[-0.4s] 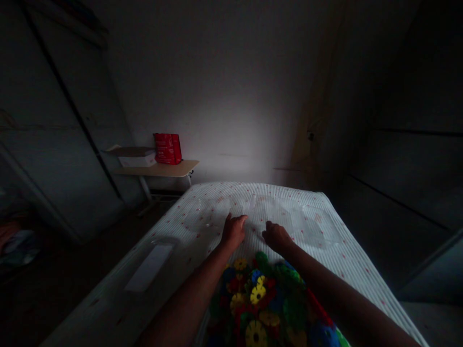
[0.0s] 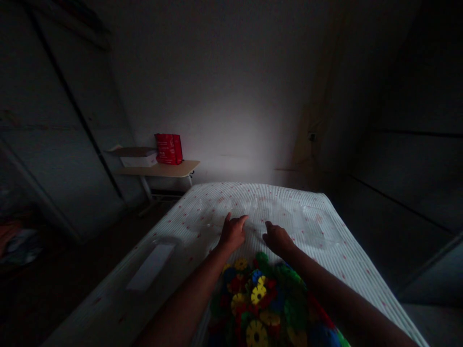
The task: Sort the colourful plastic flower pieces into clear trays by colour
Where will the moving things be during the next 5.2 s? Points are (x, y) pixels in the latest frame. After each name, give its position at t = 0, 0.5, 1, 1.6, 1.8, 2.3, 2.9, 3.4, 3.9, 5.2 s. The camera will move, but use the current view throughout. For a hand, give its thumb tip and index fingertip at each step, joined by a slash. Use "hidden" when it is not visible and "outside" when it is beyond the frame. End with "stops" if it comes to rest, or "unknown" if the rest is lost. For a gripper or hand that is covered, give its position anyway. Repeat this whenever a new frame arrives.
left hand: (240, 231)/(248, 218) (252, 228)/(255, 219) (253, 228)/(254, 224) (204, 227)/(210, 214) (206, 227)/(212, 215) (210, 231)/(218, 217) (159, 290)/(164, 272) (158, 288)/(154, 270) (156, 289)/(152, 272) outside/(236, 311)
right hand: (267, 235)/(266, 226) (294, 229)/(288, 225) (296, 234)/(289, 230) (327, 264)/(319, 256) (335, 276)/(326, 268) (334, 280)/(324, 274) unknown

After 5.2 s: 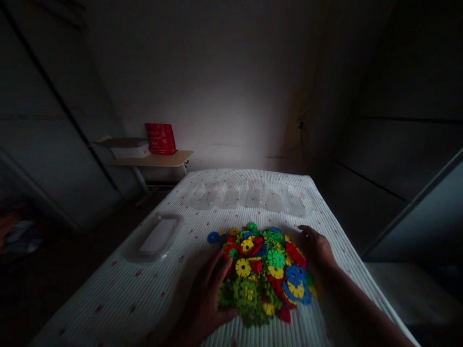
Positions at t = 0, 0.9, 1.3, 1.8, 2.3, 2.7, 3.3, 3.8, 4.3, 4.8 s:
pile of colourful plastic pieces: (262, 270) (259, 269) (262, 264) (262, 252) (254, 257) stops
left hand: (231, 304)/(230, 260) (223, 285)/(224, 254) (248, 329)/(246, 265) (248, 287)/(245, 247) (215, 250)/(219, 237) (207, 245)/(210, 237) stops
right hand: (304, 235)/(298, 229) (305, 242)/(301, 235) (266, 328)/(252, 291) (259, 292)/(250, 261) (290, 259)/(283, 244) (309, 240)/(306, 238) (271, 282)/(263, 258) (254, 258)/(250, 244) (257, 254)/(252, 248) (256, 232)/(251, 235)

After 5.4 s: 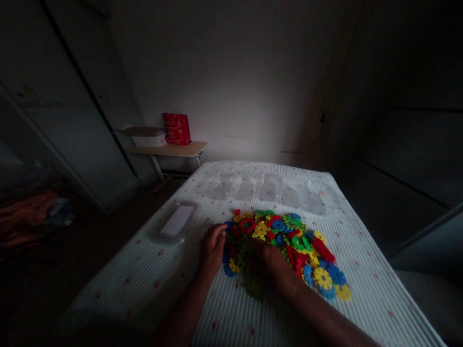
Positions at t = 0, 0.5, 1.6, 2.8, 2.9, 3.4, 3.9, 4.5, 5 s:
light green square lattice piece: (247, 254) (247, 253) (294, 213) (317, 207) stops
red plastic frame piece: (247, 225) (247, 225) (247, 225) (247, 225) (247, 225) (247, 225) (247, 225) (245, 223) (238, 213)
left hand: (222, 232)/(227, 227) (222, 232)/(227, 227) (223, 232)/(226, 227) (223, 232)/(227, 227) (223, 232)/(227, 227) (222, 232)/(226, 227) (238, 229)/(240, 222) (247, 230)/(242, 219) (238, 217)/(237, 210)
right hand: (251, 257)/(244, 250) (256, 258)/(248, 250) (299, 217)/(297, 212) (321, 193)/(322, 191) (321, 191)/(321, 188) (320, 229)/(316, 230) (322, 228)/(319, 229) stops

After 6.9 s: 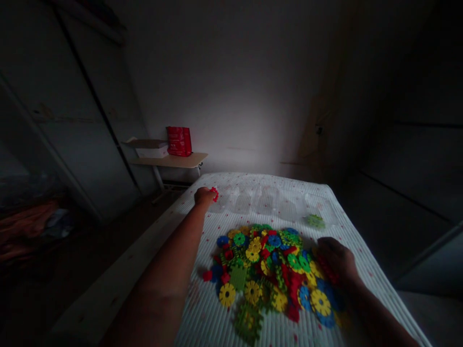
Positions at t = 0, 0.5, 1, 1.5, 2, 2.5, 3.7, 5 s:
red plastic frame piece: (213, 194) (221, 204) stops
blue plastic flower piece: hidden hidden hidden hidden (328, 257) (324, 249) (315, 239) (315, 239)
left hand: (217, 196)/(216, 196) (224, 201)/(223, 201) (216, 236)/(218, 237) stops
right hand: (320, 244)/(318, 245) (320, 244)/(318, 245) (325, 246)/(324, 251) (322, 253)/(328, 264) (322, 248)/(321, 250) (318, 255)/(316, 249) (327, 230)/(330, 218) (323, 257)/(320, 249)

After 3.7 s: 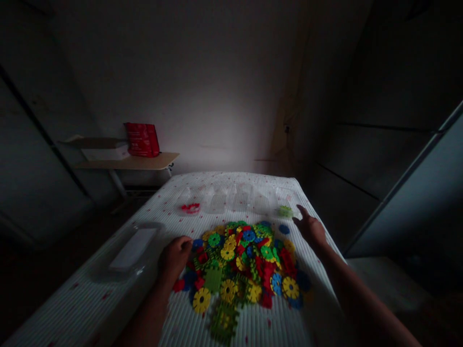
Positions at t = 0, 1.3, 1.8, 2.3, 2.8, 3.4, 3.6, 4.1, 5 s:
yellow plastic flower piece: hidden hidden hidden (297, 261) (297, 259) (299, 243) (300, 240) (294, 246) (293, 239)
right hand: (295, 219)/(297, 208) (292, 244)/(289, 237) (293, 239)/(298, 243) (297, 260)/(289, 251) (291, 263)/(286, 255) (301, 242)/(298, 239) (300, 240)/(301, 244) (294, 249)/(291, 243) (293, 241)/(297, 240)

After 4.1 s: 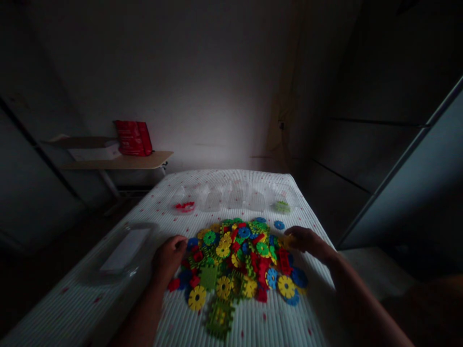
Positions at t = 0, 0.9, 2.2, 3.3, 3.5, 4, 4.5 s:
yellow plastic flower piece: (289, 241) (287, 233) (254, 205) stops
green plastic flower piece: (209, 238) (209, 238) (209, 238) (209, 238) (209, 238) (201, 235) (203, 253)
left hand: (185, 241)/(187, 242) (185, 241)/(188, 242) (186, 243)/(189, 238) (209, 240)/(209, 233) (210, 243)/(210, 234) (198, 239)/(196, 241) (201, 255)/(208, 251)

